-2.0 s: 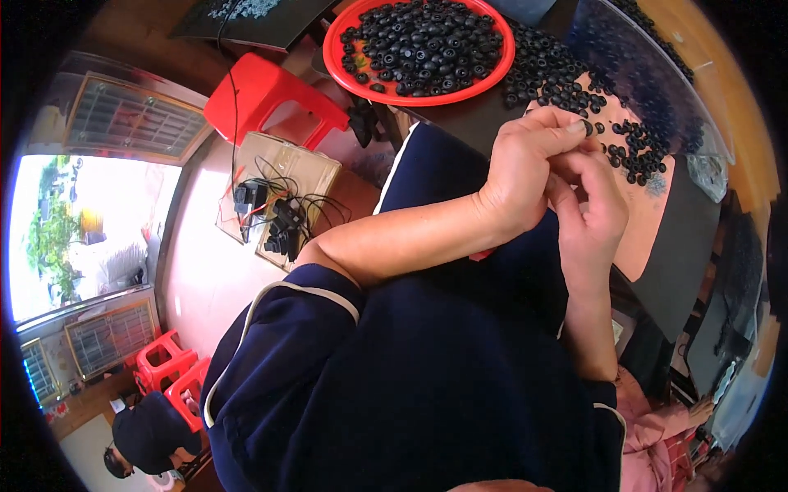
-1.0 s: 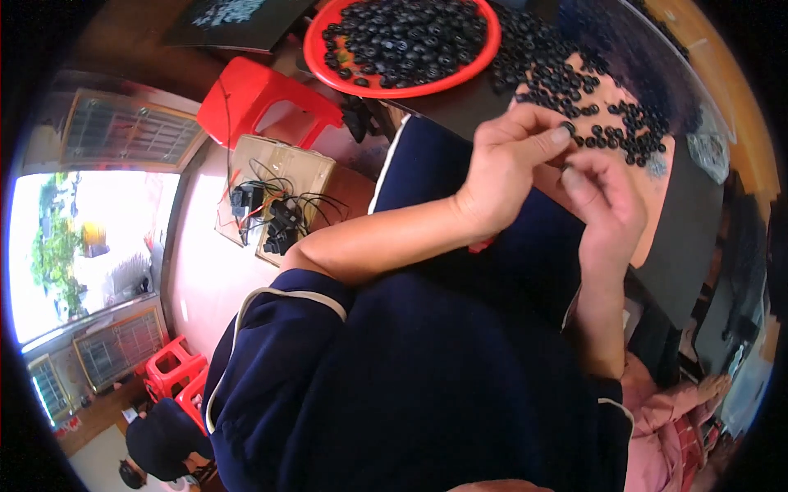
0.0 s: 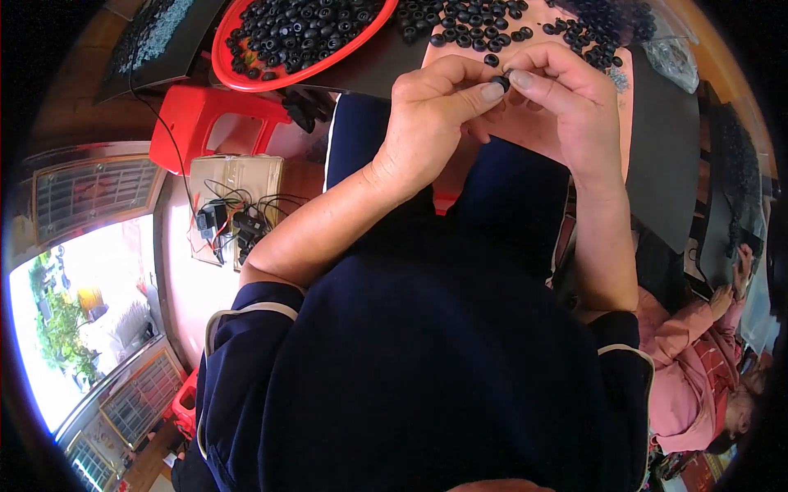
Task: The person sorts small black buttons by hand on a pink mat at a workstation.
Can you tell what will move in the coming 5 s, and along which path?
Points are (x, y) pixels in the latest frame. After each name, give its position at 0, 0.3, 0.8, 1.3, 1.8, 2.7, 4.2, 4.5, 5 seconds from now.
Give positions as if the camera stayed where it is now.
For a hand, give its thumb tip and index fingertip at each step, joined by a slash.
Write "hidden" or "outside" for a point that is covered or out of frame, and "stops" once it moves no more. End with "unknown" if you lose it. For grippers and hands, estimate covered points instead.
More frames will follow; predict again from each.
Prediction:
small black button: hidden hidden hidden hidden hidden (556, 62) hidden (593, 109) (537, 138)
left hand: (492, 87)/(499, 83) (493, 87)/(500, 84) (493, 88)/(500, 90) (496, 97)/(498, 105) outside (523, 89)/(526, 86) (531, 92)/(530, 102) (532, 69)/(530, 69) (533, 140)/(531, 140)
right hand: (519, 75)/(510, 73) (521, 75)/(512, 72) (516, 88)/(516, 78) (505, 107)/(509, 95) (562, 77)/(561, 65) (559, 72)/(554, 62) (598, 102)/(604, 89) (596, 116)/(610, 99) (535, 149)/(553, 126)

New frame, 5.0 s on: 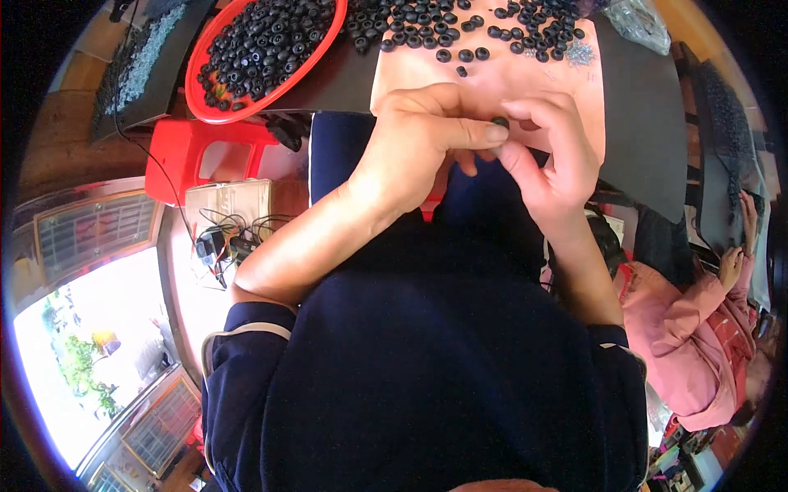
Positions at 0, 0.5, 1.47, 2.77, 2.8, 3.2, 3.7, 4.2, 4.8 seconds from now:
small black button: (500, 124) (511, 126) (488, 103) (449, 80) (445, 79) (425, 64) (412, 9) (441, 39) (463, 62)
left hand: (496, 128)/(496, 127) (495, 123)/(504, 119) (483, 108)/(490, 102) (445, 84)/(460, 95) (437, 80)/(454, 90) (413, 64)/(434, 66) (398, 16)/(414, 17) (427, 42)/(445, 48) (455, 64)/(466, 64)
right hand: (501, 136)/(512, 109) (503, 135)/(521, 115) (539, 88)/(541, 78) (482, 83)/(477, 67) (481, 79)/(477, 65) (480, 74)/(481, 65) (404, 111)/(404, 102) (428, 128)/(425, 118) (476, 52)/(466, 49)

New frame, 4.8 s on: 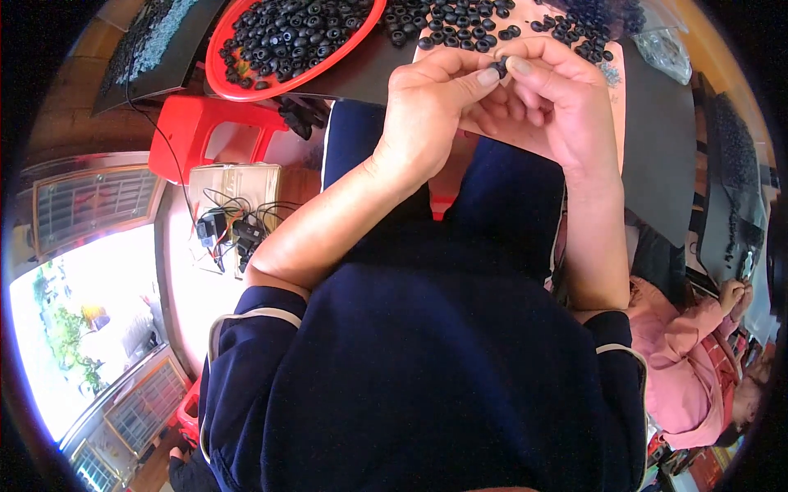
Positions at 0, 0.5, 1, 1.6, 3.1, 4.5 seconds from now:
left hand: (491, 70)/(501, 71) (496, 76)/(502, 76) (498, 77)/(503, 81) (495, 75)/(502, 80) outside (524, 97)/(527, 83)
right hand: (514, 61)/(504, 57) (512, 69)/(514, 69) (519, 74)/(519, 67) (506, 91)/(515, 79) (573, 73)/(573, 61) (564, 75)/(563, 67)

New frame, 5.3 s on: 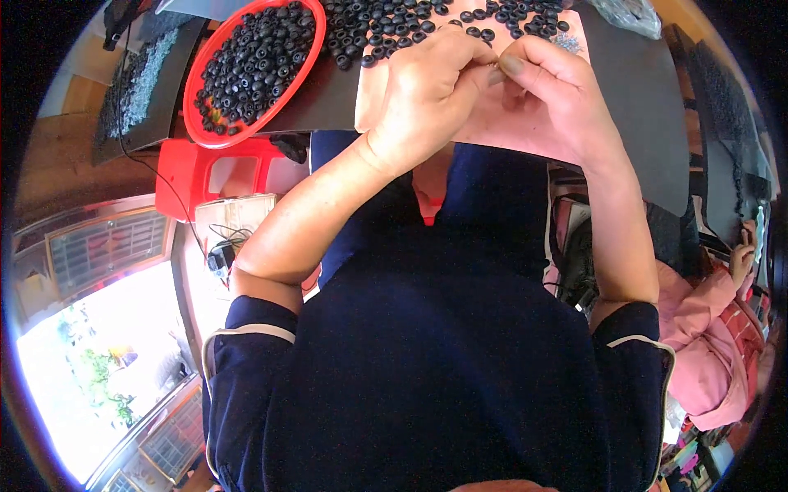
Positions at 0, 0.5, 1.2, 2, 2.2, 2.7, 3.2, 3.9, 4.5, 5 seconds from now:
small black button: hidden hidden hidden hidden hidden hidden hidden hidden (519, 50) (486, 49)
tiny metal spring: (497, 61) (504, 65) (562, 56) (588, 69) (590, 70) (593, 73) (584, 62) (591, 69) (545, 46) (505, 43)
left hand: (495, 71)/(491, 59) (502, 71)/(500, 68) (499, 69)/(493, 58) (521, 52)/(524, 48) (522, 54)/(523, 50) (516, 49)/(506, 45) (509, 41)/(507, 37) (504, 41)/(500, 36) (505, 49)/(517, 59) (473, 52)/(484, 51)
right hand: (506, 64)/(503, 80) (515, 64)/(517, 68) (569, 62)/(558, 61) (602, 74)/(583, 69) (607, 75)/(587, 69) (610, 78)/(587, 76) (603, 66)/(581, 67) (609, 72)/(586, 74) (566, 46)/(547, 54) (522, 40)/(505, 46)

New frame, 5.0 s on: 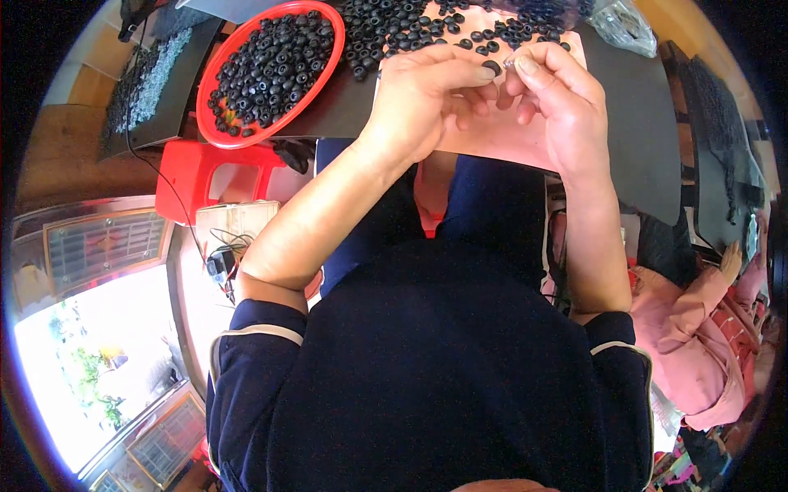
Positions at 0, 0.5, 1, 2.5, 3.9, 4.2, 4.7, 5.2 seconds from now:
small black button: (491, 68) (487, 69) (485, 76) hidden (456, 89) (458, 91) (458, 92) (422, 46)
left hand: (480, 70)/(489, 69) (485, 81)/(484, 68) (483, 84)/(481, 70) (485, 98)/(483, 90) (454, 97)/(457, 91) (457, 100)/(456, 92) (459, 98)/(458, 92) (413, 53)/(422, 48)
right hand: (525, 60)/(509, 65) (516, 64)/(503, 73) (511, 68)/(500, 77) (487, 113)/(492, 94) (504, 30)/(501, 20) (502, 35)/(501, 29) (480, 26)/(479, 20) (449, 90)/(446, 82)

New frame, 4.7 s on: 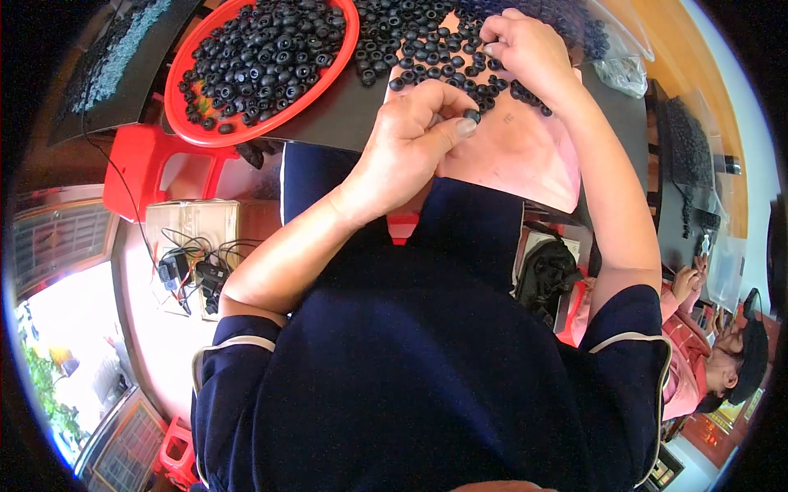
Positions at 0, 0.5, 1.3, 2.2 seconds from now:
small black button: (472, 117) (450, 63) (455, 87) (463, 103)
left hand: (472, 124)/(470, 116) (441, 70)/(448, 64) (443, 88)/(449, 82) (458, 106)/(465, 103)
right hand: (491, 45)/(490, 39) (471, 118)/(472, 109) (441, 150)/(443, 143) (478, 100)/(471, 90)

